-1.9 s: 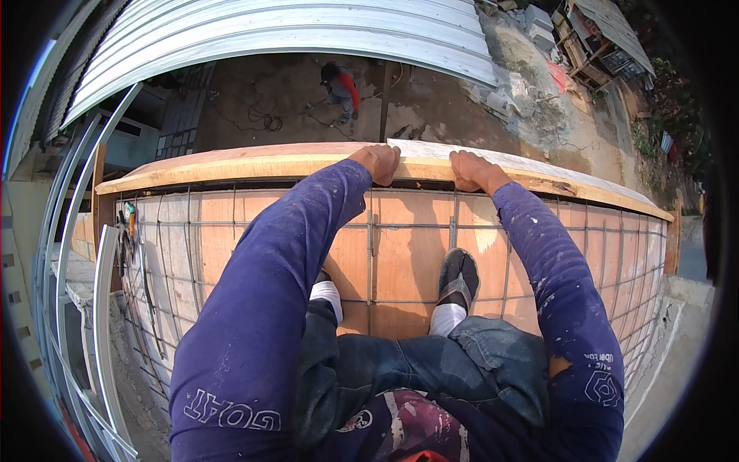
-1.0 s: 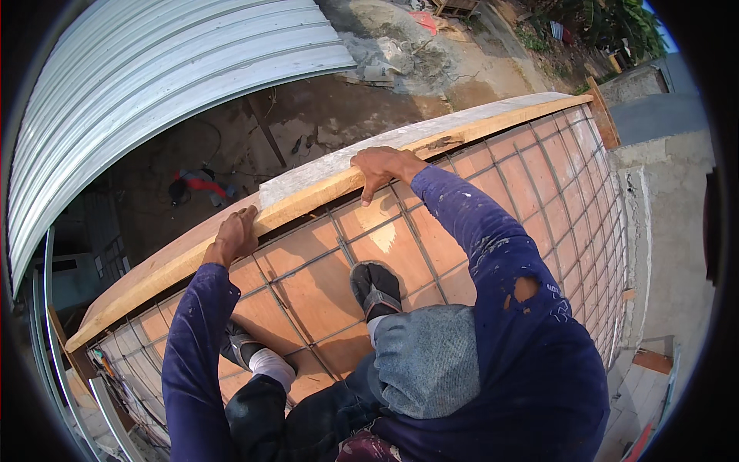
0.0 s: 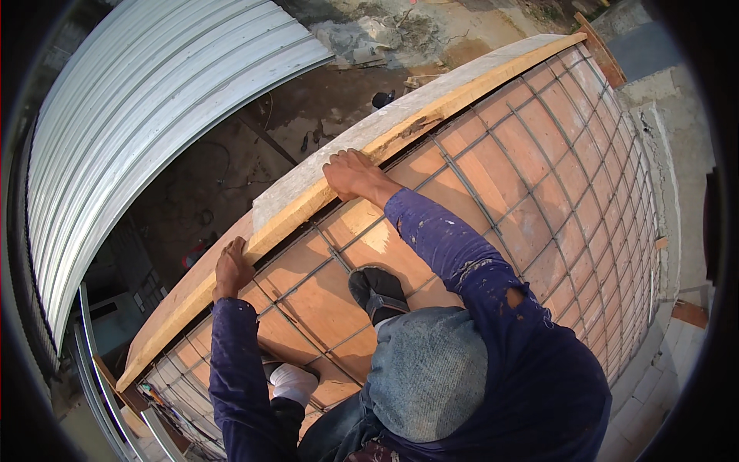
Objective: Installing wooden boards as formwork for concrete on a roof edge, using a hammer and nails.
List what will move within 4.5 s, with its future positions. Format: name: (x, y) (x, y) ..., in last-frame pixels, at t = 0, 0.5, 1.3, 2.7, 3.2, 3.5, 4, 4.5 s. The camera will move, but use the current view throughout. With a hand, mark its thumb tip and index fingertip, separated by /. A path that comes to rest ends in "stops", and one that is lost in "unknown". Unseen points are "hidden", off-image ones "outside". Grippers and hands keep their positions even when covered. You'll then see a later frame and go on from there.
left hand: (245, 264)/(243, 246) (257, 269)/(248, 248) (262, 249)/(259, 235) (246, 268)/(245, 254) (247, 264)/(248, 249) (245, 266)/(245, 251) (245, 262)/(247, 250) (240, 262)/(243, 242)
right hand: (345, 183)/(338, 175) (347, 183)/(341, 175) (367, 175)/(353, 165) (342, 187)/(339, 182) (350, 188)/(342, 179) (348, 190)/(338, 180) (351, 187)/(342, 180) (353, 183)/(349, 182)

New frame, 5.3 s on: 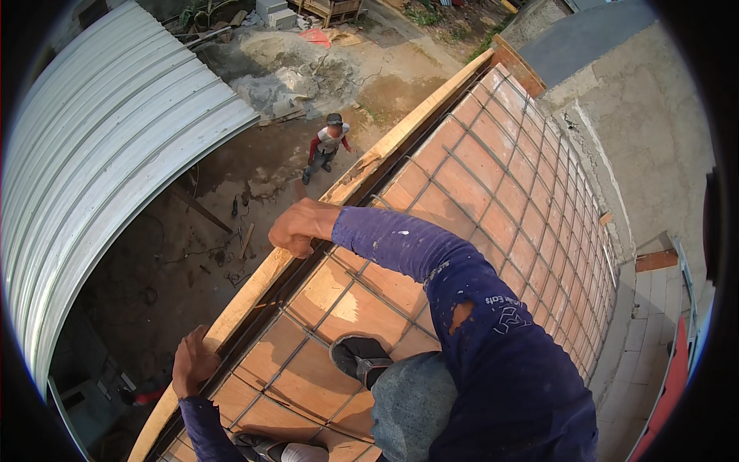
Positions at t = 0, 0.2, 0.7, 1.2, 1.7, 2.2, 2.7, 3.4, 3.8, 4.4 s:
long wooden formwork board with plywood facing: (236, 312) (232, 313) (230, 312) (226, 311) (227, 309) (227, 306) (230, 302) (226, 310) (235, 308) (250, 287)
left hand: (211, 355)/(204, 329) (211, 359)/(200, 330) (208, 363)/(194, 331) (208, 362)/(194, 330) (207, 363)/(195, 329) (209, 359)/(198, 327) (212, 356)/(203, 325) (211, 362)/(199, 330) (237, 338)/(219, 303) (260, 314)/(234, 308)
right hand: (314, 250)/(305, 247) (311, 251)/(299, 247) (313, 253)/(289, 248) (313, 252)/(285, 243) (311, 246)/(283, 239) (311, 244)/(283, 240) (318, 237)/(292, 234) (316, 244)/(292, 241) (318, 243)/(292, 241) (306, 250)/(299, 237)

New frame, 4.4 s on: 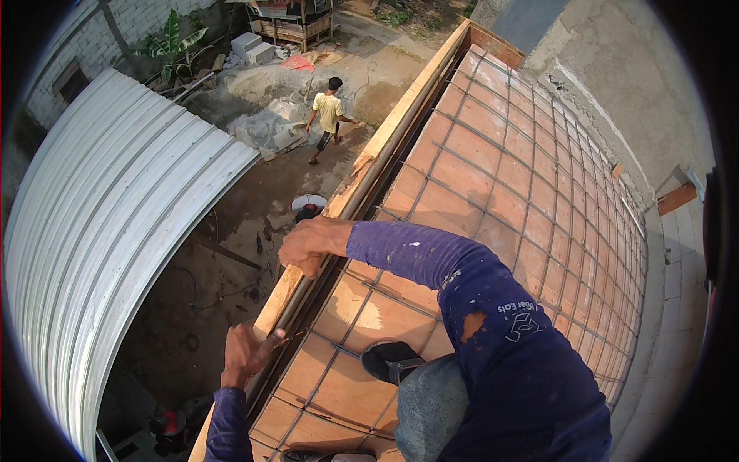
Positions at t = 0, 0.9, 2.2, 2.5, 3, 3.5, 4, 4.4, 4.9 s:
long wooden formwork board with plywood facing: (273, 311) (270, 320) (264, 349) (263, 352) (264, 354) (262, 358) (265, 353) (265, 355) (266, 348)
left hand: (285, 334)/(262, 333) (285, 335)/(264, 329) (265, 386)/(244, 373) (265, 385)/(246, 375) (266, 387)/(247, 375) (269, 388)/(249, 377) (266, 382)/(252, 370) (268, 383)/(252, 374) (270, 375)/(252, 368)
right hand: (318, 269)/(309, 258) (303, 320)/(286, 285) (311, 313)/(289, 299) (307, 314)/(287, 300) (308, 315)/(286, 300) (308, 316)/(281, 302) (316, 310)/(286, 294) (314, 308)/(283, 297) (317, 302)/(283, 290)

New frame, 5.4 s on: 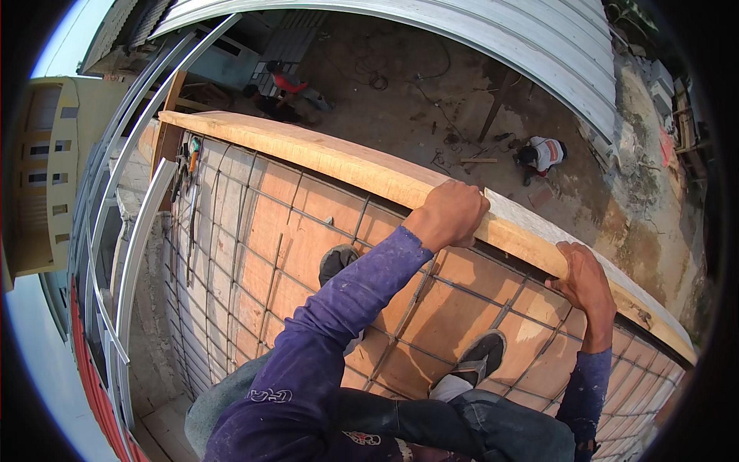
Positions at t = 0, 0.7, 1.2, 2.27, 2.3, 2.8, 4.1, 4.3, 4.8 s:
long wooden formwork board with plywood facing: (494, 225) (500, 229) (509, 233) (489, 228) (495, 230) (506, 235) (492, 227) (489, 222) (488, 220)
left hand: (466, 236)/(469, 213) (445, 233)/(454, 203) (450, 234)/(461, 204) (452, 233)/(464, 206) (448, 233)/(460, 206) (447, 230)/(457, 202) (432, 219)/(446, 193) (430, 217)/(444, 190) (435, 218)/(451, 184)
right hand: (552, 285)/(563, 247) (535, 269)/(544, 247) (540, 275)/(550, 258) (544, 278)/(554, 253) (540, 276)/(550, 252) (539, 271)/(549, 255) (525, 261)/(524, 249) (525, 263)/(522, 248) (530, 259)/(527, 248)

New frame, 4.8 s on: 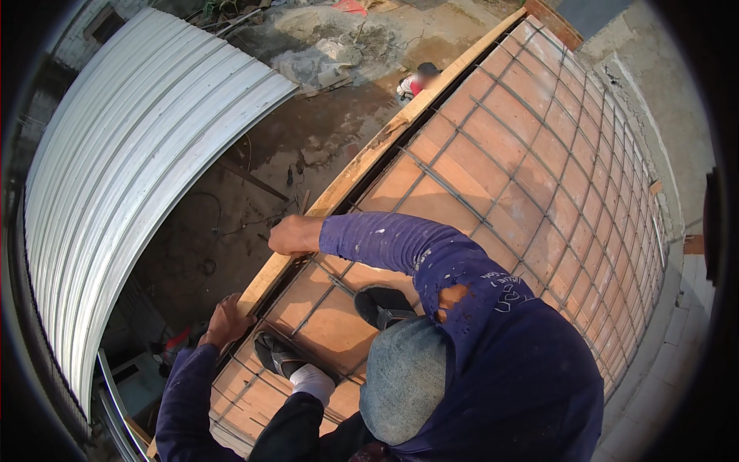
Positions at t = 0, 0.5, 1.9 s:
long wooden formwork board with plywood facing: (264, 278) (263, 285) (291, 249)
left hand: (253, 319)/(237, 295) (259, 325)/(239, 293) (277, 289)/(269, 267)
right hand: (307, 247)/(299, 248) (309, 250)/(297, 249) (314, 228)/(297, 191)

